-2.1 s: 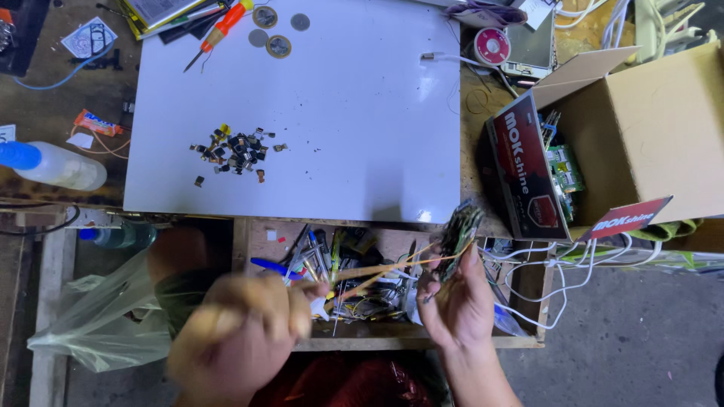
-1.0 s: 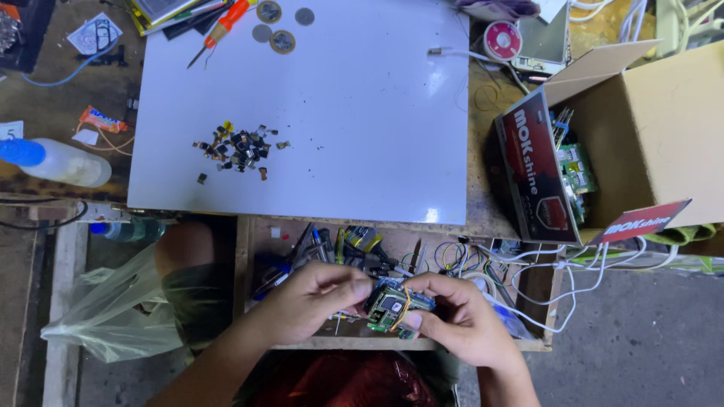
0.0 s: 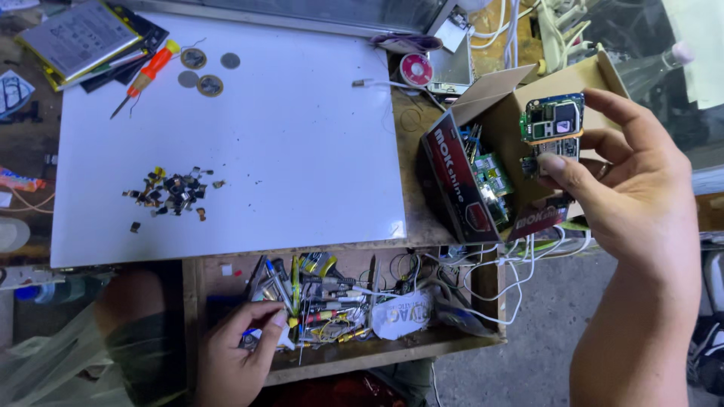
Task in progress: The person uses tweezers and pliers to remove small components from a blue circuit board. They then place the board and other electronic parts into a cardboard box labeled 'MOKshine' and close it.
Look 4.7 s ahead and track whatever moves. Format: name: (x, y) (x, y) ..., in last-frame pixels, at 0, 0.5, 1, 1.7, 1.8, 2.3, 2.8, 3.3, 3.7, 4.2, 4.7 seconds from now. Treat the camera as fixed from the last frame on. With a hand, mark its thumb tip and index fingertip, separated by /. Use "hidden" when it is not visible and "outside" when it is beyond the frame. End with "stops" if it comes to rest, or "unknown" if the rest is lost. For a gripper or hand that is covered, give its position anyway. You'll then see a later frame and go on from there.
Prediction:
bundle of circuit boards: (553, 136) (555, 165) (551, 185) (518, 138) (512, 144) (497, 151) (492, 167) stops
orange rubber band: (554, 139) (560, 167) (555, 186) (521, 137) (515, 141) (504, 153) (493, 164) stops
left hand: (280, 315)/(277, 305) (257, 315)/(252, 308) (236, 317)/(229, 311) (244, 321)/(238, 312) stops
right hand: (549, 159)/(587, 90) (573, 187)/(589, 122) (573, 207)/(575, 154) (530, 147)/(549, 106) (521, 147)/(544, 111) (506, 149)/(532, 122) (511, 113)/(527, 74) (503, 182)/(492, 131) (489, 118)/(496, 113) outside/(695, 82) (630, 223)/(605, 168)

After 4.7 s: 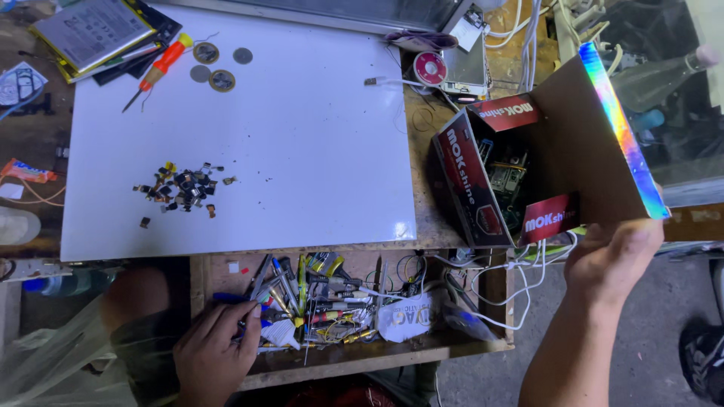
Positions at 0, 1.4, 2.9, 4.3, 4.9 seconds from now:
MOKshine cardboard box: (520, 172) (500, 173) outside (294, 297) (267, 301)
wooden tool drawer: (351, 310) (351, 310) (362, 327) (316, 252) (316, 252)
left hand: (256, 312)/(251, 306) (485, 151)/(497, 105) outside (284, 349)/(261, 305) (268, 350)/(229, 321)
right hand: (643, 230)/(618, 177) (514, 229)/(550, 192) (369, 392)/(408, 341) (334, 324)/(344, 297) (327, 282)/(332, 259)

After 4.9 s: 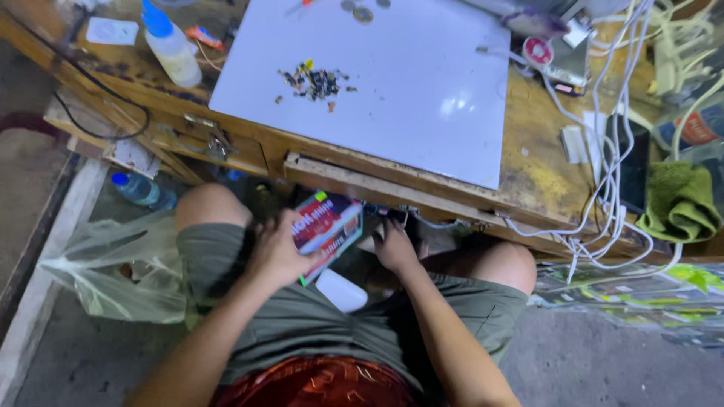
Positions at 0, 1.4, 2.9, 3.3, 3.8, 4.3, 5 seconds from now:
MOKshine cardboard box: (322, 230) (297, 217) (334, 218) (340, 203) (400, 227) hidden hidden
left hand: (321, 255)/(297, 218) (293, 250)/(269, 211) (323, 252)/(316, 203) (324, 236)/(326, 190) (411, 222)/(389, 192) (416, 202)/(396, 180) (388, 209)/(373, 192)
right hand: (374, 239)/(384, 221) (374, 224)/(378, 223) (447, 179)/(436, 177) (459, 211)/(447, 208) (472, 215)/(459, 211) (470, 218)/(459, 218) (464, 220)/(448, 214)

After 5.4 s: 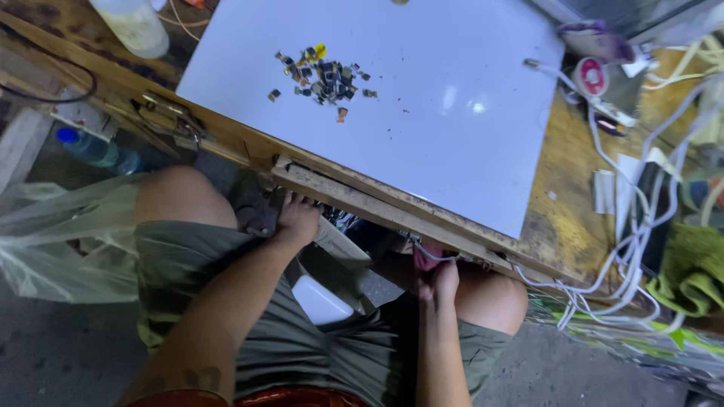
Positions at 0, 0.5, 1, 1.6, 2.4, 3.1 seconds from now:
maroon zip pouch with orange trim: (430, 256) (419, 259) (376, 288) (561, 252) (590, 214) (607, 221)
pile of small electronic components: (325, 79) (325, 79) (325, 79) (325, 79) (338, 95) hidden
left hand: (319, 224)/(321, 206) (324, 202)/(322, 202) (318, 199)/(329, 197) (262, 265)/(256, 243) (395, 137)/(320, 40) (382, 61)/(346, 69)
right hand: (450, 245)/(438, 232) (446, 271)/(433, 256) (420, 298)/(404, 284) (678, 254)/(647, 226) (696, 246)/(700, 219) (723, 249)/outside

